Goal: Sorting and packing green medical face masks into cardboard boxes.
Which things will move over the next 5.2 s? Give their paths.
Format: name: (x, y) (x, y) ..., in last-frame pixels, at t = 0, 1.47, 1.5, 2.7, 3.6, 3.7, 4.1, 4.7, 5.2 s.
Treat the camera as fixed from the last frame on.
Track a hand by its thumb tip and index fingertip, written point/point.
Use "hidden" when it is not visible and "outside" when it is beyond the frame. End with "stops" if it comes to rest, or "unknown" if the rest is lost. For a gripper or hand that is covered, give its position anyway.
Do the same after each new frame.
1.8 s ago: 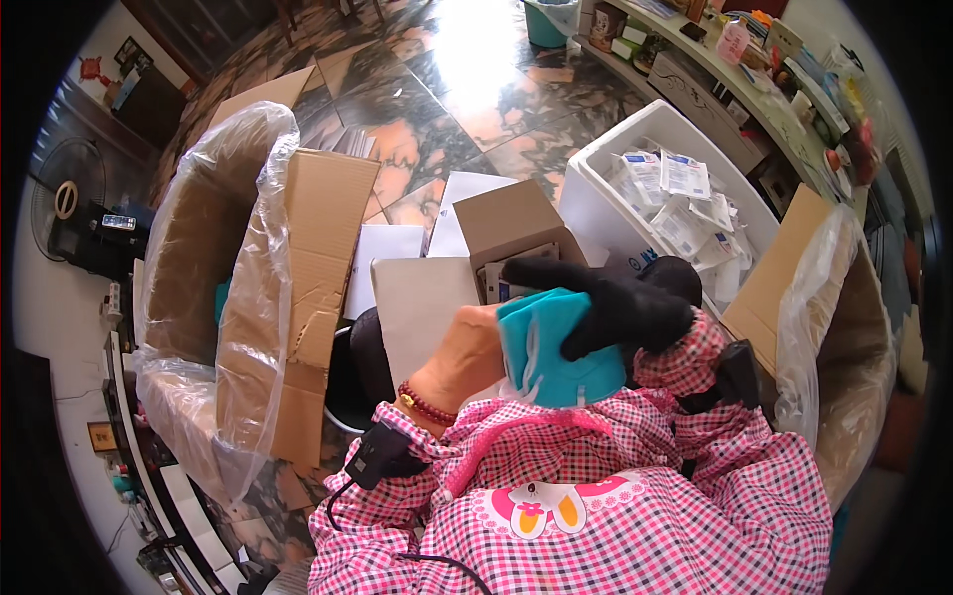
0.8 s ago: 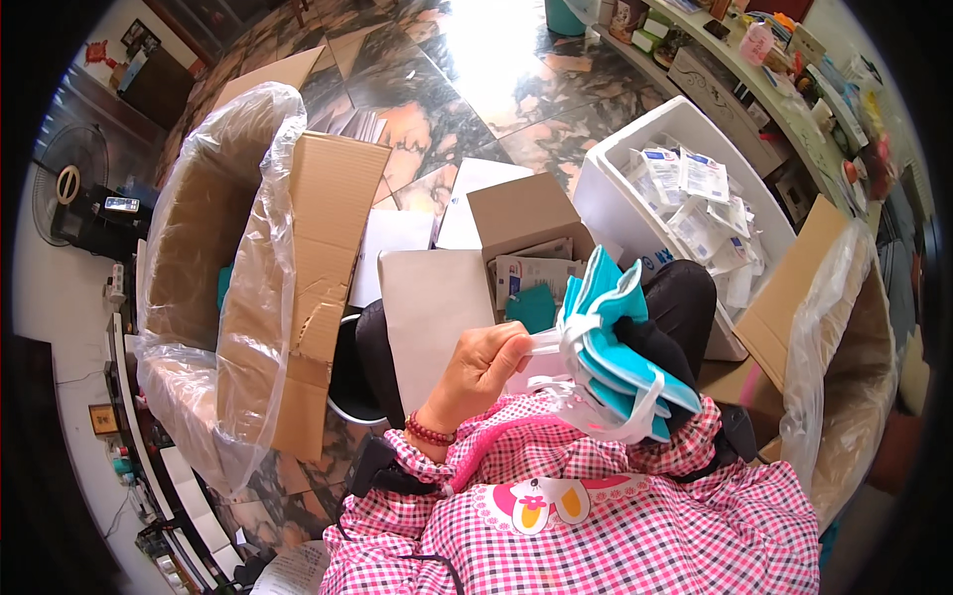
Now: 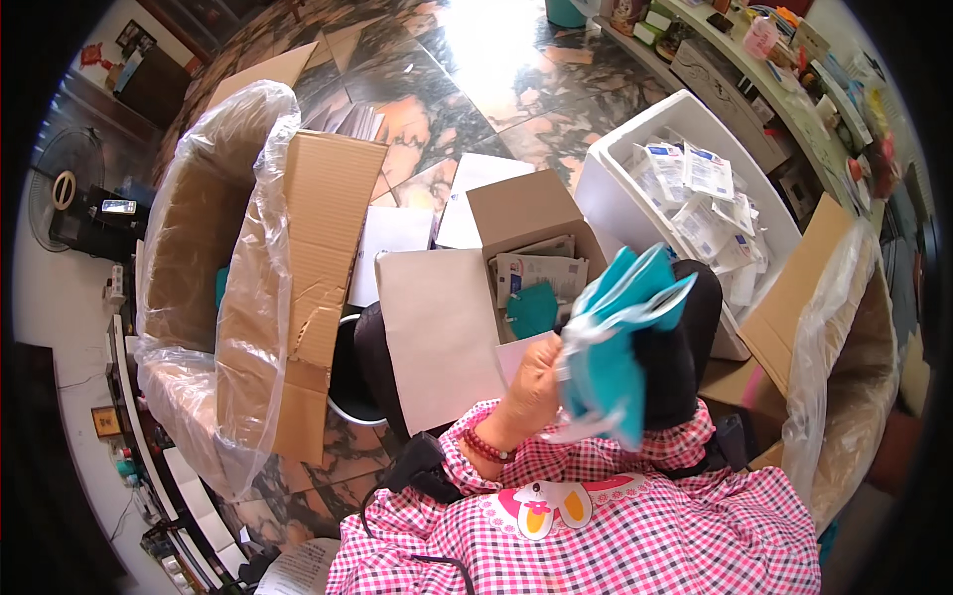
stack of teal face masks: (614, 342) (577, 374) (591, 366) (603, 526) (581, 441) (605, 501) (668, 298) (642, 258) (617, 277)
left hand: (579, 355)/(597, 350) (558, 415)/(568, 378) (556, 395)/(570, 385) (520, 525)/(523, 529) (547, 465)/(561, 455) (543, 502)/(554, 491) (467, 399)/(461, 427) (566, 313)/(570, 318) (582, 345)/(592, 337)
right hand: (612, 341)/(603, 310) (571, 376)/(554, 336) (586, 365)/(566, 328) (605, 548)/(563, 508) (588, 426)/(561, 407) (592, 489)/(560, 466) (647, 368)/(605, 340) (596, 283)/(578, 264) (635, 255)/(596, 245)

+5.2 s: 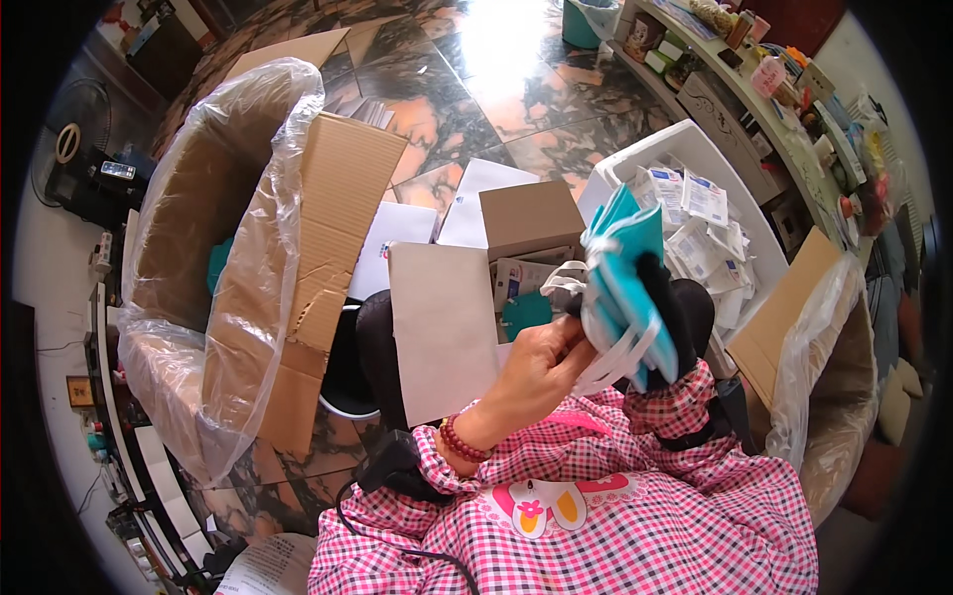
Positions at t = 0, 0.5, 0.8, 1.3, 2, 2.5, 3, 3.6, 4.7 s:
stack of teal face masks: (625, 283) (708, 230) (627, 239) (612, 251) (572, 272) (619, 246) (616, 230) (618, 233) (653, 297)
left hand: (589, 344)/(597, 337) (419, 400)/(421, 426) (352, 377)/(359, 372) (339, 353)/(345, 346) (433, 372)/(414, 345) (550, 336)/(551, 349) (519, 350)/(529, 359) (500, 343)/(503, 337) (533, 346)/(515, 359)
right hand: (643, 263)/(608, 252) (711, 193)/(681, 177) (648, 209)/(620, 200) (639, 226)/(608, 217) (583, 260)/(583, 249) (634, 229)/(621, 226) (631, 228)/(626, 218) (628, 242)/(622, 229) (644, 273)/(600, 254)

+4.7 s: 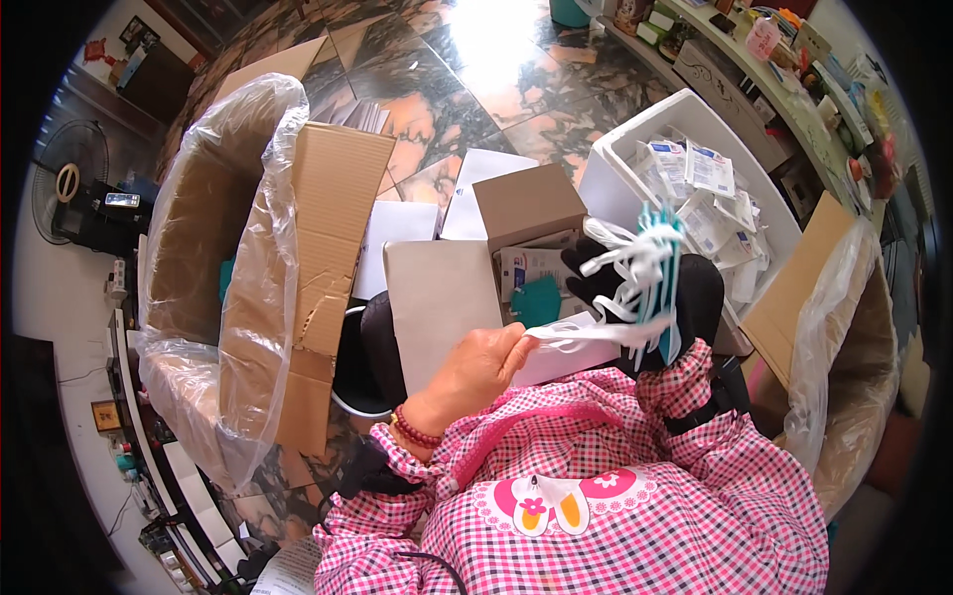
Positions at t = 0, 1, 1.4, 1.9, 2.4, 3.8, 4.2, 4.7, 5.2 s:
stack of teal face masks: (655, 280) (563, 400) (584, 456) (591, 431) (748, 233) (564, 284) (552, 284) (535, 319) (540, 336)
left hand: (534, 337)/(519, 351) (544, 380)/(557, 381) (546, 420)/(568, 427) (543, 448)/(568, 433) (392, 378)/(397, 401) (493, 323)/(484, 322) (552, 288)/(541, 284) (520, 313)/(503, 288) (525, 318)/(524, 301)
right hand: (643, 255)/(595, 238) (564, 392)/(554, 354) (578, 453)/(561, 411) (576, 426)/(556, 398) (707, 255)/(657, 246) (591, 266)/(565, 259) (578, 273)/(556, 269) (570, 308)/(538, 279) (558, 307)/(551, 296)

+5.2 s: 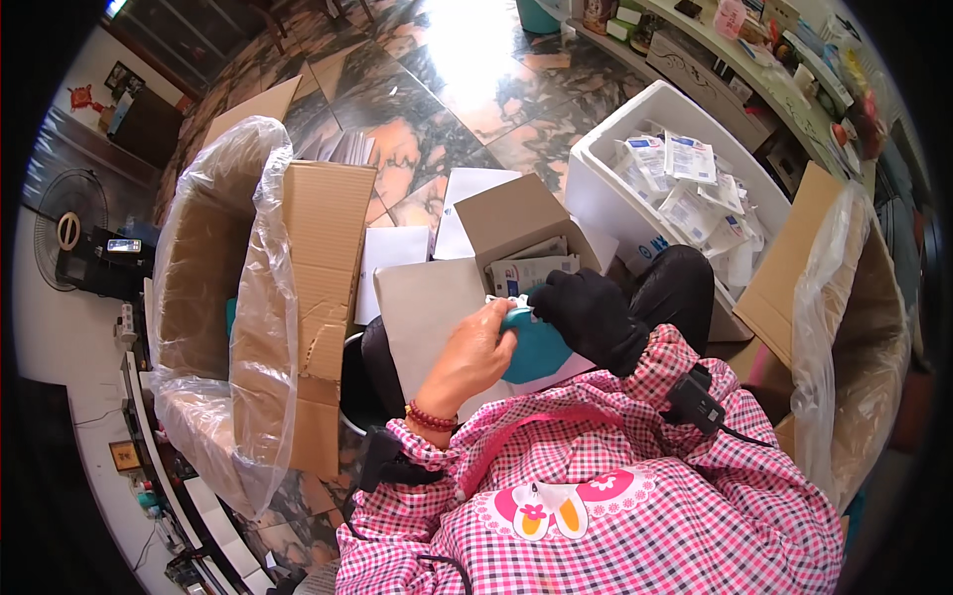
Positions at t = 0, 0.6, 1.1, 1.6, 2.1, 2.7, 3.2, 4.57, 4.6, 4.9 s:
stack of teal face masks: (532, 345) (523, 346) (492, 324) (508, 330) (431, 275) (496, 325) (478, 305) (429, 331) (431, 333) (446, 344)
left hand: (515, 328)/(513, 312) (511, 293)/(499, 307) (472, 264)/(469, 282) (507, 269)/(490, 286) (402, 222)/(421, 253) (496, 255)/(484, 279) (472, 245)/(472, 278) (400, 248)/(431, 298) (399, 251)/(432, 301) (418, 259)/(459, 314)
right hand: (545, 315)/(537, 305) (547, 328)/(540, 324) (563, 290)/(546, 282) (530, 301)/(516, 287) (541, 374)/(536, 370) (506, 285)/(499, 278) (529, 374)/(515, 369) (502, 317)/(503, 262) (494, 320)/(497, 261) (481, 334)/(488, 311)

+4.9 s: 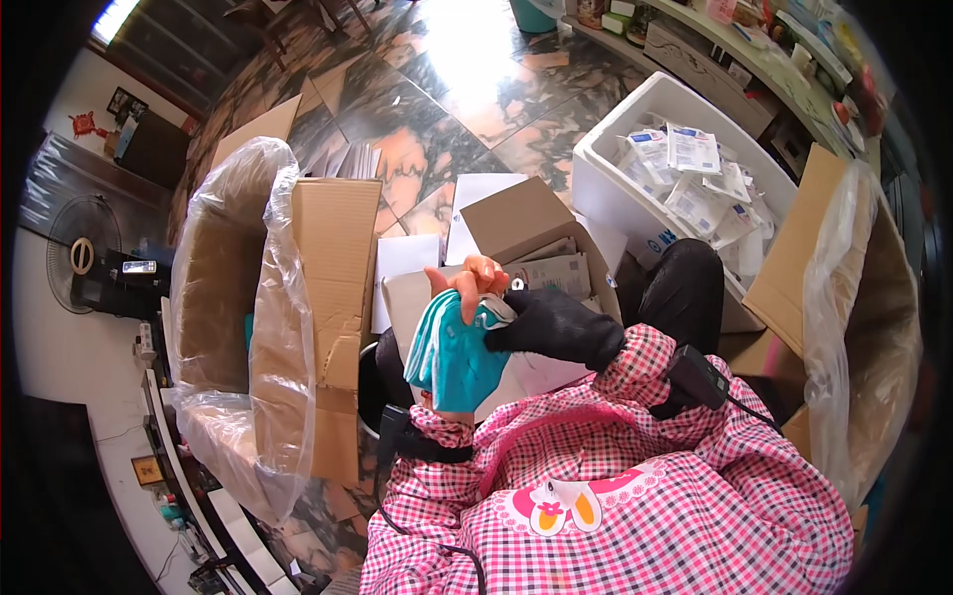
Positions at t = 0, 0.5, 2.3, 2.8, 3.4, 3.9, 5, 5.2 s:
stack of teal face masks: (456, 351) (504, 330) (493, 329) (491, 327) (537, 304) (521, 323) (452, 308) (461, 323)
left hand: (422, 271)/(465, 322) (495, 267)/(484, 280) (483, 258)/(476, 281) (478, 256)/(478, 292) (513, 261)/(506, 283) (500, 249)/(495, 283) (423, 238)/(434, 272) (434, 242)/(440, 278)
right hand: (490, 339)/(496, 316) (534, 296)/(529, 284) (536, 362)/(532, 356) (543, 377)/(540, 371) (546, 273)/(534, 263) (524, 365)/(538, 358) (523, 362)/(533, 350) (532, 319)/(540, 305)

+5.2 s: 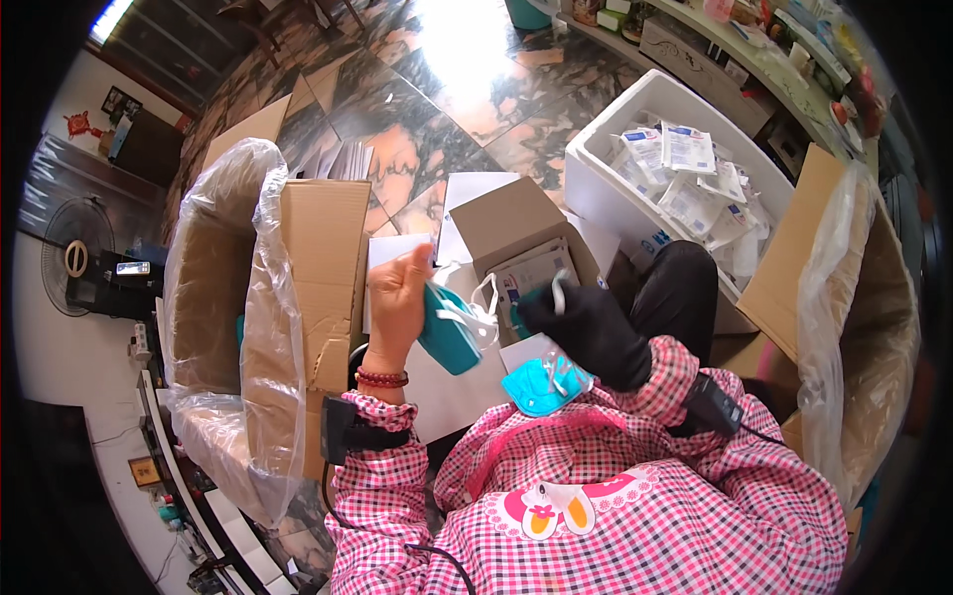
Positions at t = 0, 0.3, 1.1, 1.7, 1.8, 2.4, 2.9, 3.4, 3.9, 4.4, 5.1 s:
stack of teal face masks: (448, 327) (484, 346) (430, 302) (486, 328) (492, 330) (492, 327) (477, 323) (489, 332) (491, 336) (417, 295) (458, 328)
left hand: (420, 246)/(427, 282) (482, 259)/(469, 266) (398, 227)/(404, 260) (471, 250)/(467, 279) (478, 253)/(475, 281) (478, 260)/(468, 281) (460, 255)/(453, 281) (474, 265)/(466, 289) (465, 264)/(479, 300) (392, 249)/(410, 276) (444, 250)/(450, 289)
right hand: (520, 324)/(528, 309) (489, 307)/(480, 294) (503, 337)/(509, 322) (508, 307)/(506, 285) (508, 306)/(504, 284) (524, 309)/(515, 302) (500, 292)/(493, 275) (496, 318)/(491, 304) (499, 302)/(498, 289) (506, 418)/(494, 415) (474, 309)/(472, 312)

